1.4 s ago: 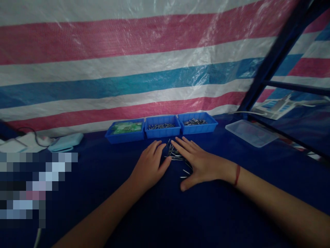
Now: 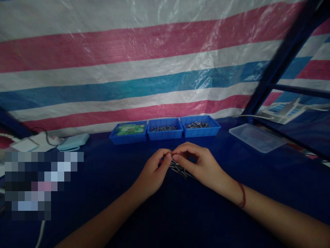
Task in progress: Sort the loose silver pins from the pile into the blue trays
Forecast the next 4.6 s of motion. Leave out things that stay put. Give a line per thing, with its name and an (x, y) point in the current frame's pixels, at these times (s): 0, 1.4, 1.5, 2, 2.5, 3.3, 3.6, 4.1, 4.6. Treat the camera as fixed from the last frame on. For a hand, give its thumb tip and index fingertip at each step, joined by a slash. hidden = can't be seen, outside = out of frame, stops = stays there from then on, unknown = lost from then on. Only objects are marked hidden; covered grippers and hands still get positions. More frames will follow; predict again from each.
silver pin: (172, 154) (182, 131) (196, 116) hidden hidden hidden hidden hidden hidden
left hand: (171, 155)/(175, 158) (171, 156)/(170, 150) (174, 160)/(175, 153) (170, 163)/(173, 160) (169, 159)/(170, 159) (170, 160)/(170, 160) (170, 161)/(171, 160) (170, 154)/(171, 154) (171, 155)/(172, 157)
right hand: (174, 157)/(172, 157) (190, 134)/(186, 137) (200, 121)/(197, 122) (192, 134)/(189, 134) (179, 158)/(178, 161) (180, 162)/(177, 163) (181, 162)/(179, 163) (176, 157)/(174, 158) (174, 158)/(171, 160)

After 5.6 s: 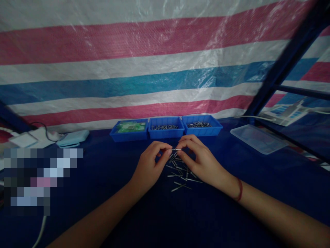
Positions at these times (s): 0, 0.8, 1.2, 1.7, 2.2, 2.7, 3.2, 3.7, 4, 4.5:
silver pin: hidden hidden hidden (175, 155) (174, 155) (170, 158) (190, 128) hidden hidden hidden
left hand: (170, 151)/(173, 150) (183, 198)/(173, 185) (178, 176)/(172, 176) (175, 156)/(173, 163) (176, 159)/(177, 159) (172, 156)/(172, 158) (177, 162)/(176, 155) (178, 173)/(178, 171) (178, 168)/(177, 168) (174, 154)/(175, 158)
right hand: (179, 151)/(176, 151) (200, 125)/(202, 121) (188, 143)/(184, 141) (177, 156)/(173, 156) (178, 154)/(174, 155) (178, 156)/(174, 155) (197, 129)/(195, 132) (205, 124)/(205, 121) (194, 135)/(191, 136) (182, 156)/(179, 155)

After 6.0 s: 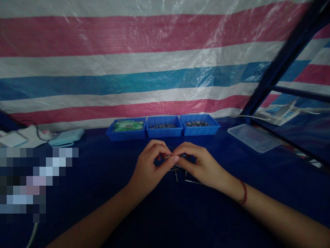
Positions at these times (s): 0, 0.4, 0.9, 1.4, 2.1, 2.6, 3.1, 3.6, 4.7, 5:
silver pin: (172, 156) (194, 123) hidden hidden hidden hidden hidden hidden hidden hidden
silver pin: hidden hidden hidden hidden (175, 154) (176, 154) (171, 153) (184, 128) hidden hidden
left hand: (175, 156)/(173, 155) (171, 154)/(173, 147) (169, 172)/(172, 168) (169, 163)/(167, 164) (174, 152)/(176, 162) (176, 154)/(181, 158) (174, 153)/(173, 157) (172, 154)/(171, 149) (172, 152)/(173, 157) (174, 154)/(177, 159)
right hand: (174, 159)/(171, 160) (199, 123)/(197, 122) (193, 133)/(189, 132) (182, 149)/(178, 153) (179, 154)/(177, 156) (180, 154)/(178, 155) (178, 155)/(175, 155) (192, 130)/(188, 132) (179, 151)/(174, 149) (177, 153)/(175, 155)

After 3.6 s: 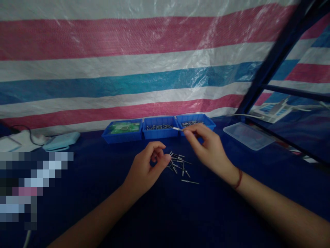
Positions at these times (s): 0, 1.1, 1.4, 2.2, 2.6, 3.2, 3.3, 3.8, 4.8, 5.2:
silver pin: hidden (171, 152) (169, 154) (163, 156) (163, 155) (190, 124) hidden hidden hidden hidden
left hand: (167, 155)/(166, 151) (167, 154)/(169, 158) (169, 155)/(172, 160) (166, 156)/(165, 157) (165, 155)/(163, 157) (166, 157)/(165, 149) (164, 160)/(164, 153) (161, 167)/(162, 162) (160, 161)/(163, 166) (168, 167)/(171, 168)
right hand: (186, 131)/(183, 133) (174, 152)/(169, 150) (172, 154)/(169, 156) (173, 154)/(170, 154) (168, 158)/(165, 163) (193, 126)/(194, 127) (190, 131)/(191, 132) (173, 157)/(172, 161) (167, 163)/(164, 162) (167, 164)/(163, 165)

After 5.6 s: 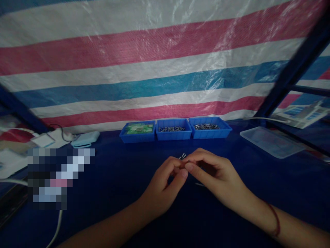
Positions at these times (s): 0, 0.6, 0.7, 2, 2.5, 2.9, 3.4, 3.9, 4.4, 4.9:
silver pin: (184, 167) (179, 167) (177, 164) hidden hidden hidden hidden hidden hidden hidden
silver pin: hidden hidden hidden hidden (181, 165) (180, 165) (180, 160) (194, 139) hidden hidden
left hand: (185, 170)/(188, 176) (177, 168)/(177, 169) (175, 167)/(176, 164) (175, 162)/(176, 165) (178, 164)/(179, 161) (177, 163)/(181, 163) (174, 161)/(179, 159) (177, 163)/(179, 157) (189, 185)/(188, 164) (189, 181)/(187, 159)
right hand: (185, 165)/(182, 167) (184, 167)/(181, 169) (185, 163)/(181, 168) (183, 170)/(178, 168) (181, 170)/(179, 172) (182, 170)/(180, 173) (185, 165)/(184, 167) (199, 139)/(198, 143) (210, 185)/(205, 162) (193, 174)/(193, 172)

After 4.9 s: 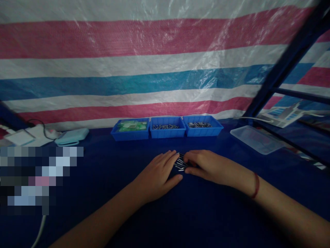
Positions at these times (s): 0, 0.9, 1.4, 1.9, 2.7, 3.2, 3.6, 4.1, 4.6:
pile of silver pins: (180, 163) (174, 166) stops
silver pin: hidden (177, 152) (175, 159) (175, 160) (189, 131) hidden hidden hidden hidden
silver pin: hidden hidden hidden hidden hidden hidden (177, 159) (175, 153) (175, 160)
left hand: (182, 178)/(181, 156) (172, 164)/(173, 154) (172, 159)/(175, 159) (171, 160)/(175, 158) (170, 155)/(170, 148) (166, 155)/(167, 145) (162, 158)/(168, 157) (167, 159)/(171, 151) (172, 160)/(175, 161)
right hand: (186, 171)/(186, 168) (182, 154)/(179, 156) (176, 161)/(173, 163) (175, 163)/(174, 164) (194, 133)/(193, 134) (195, 135)/(193, 136) (183, 162)/(179, 161) (179, 156)/(176, 159) (175, 161)/(171, 166)

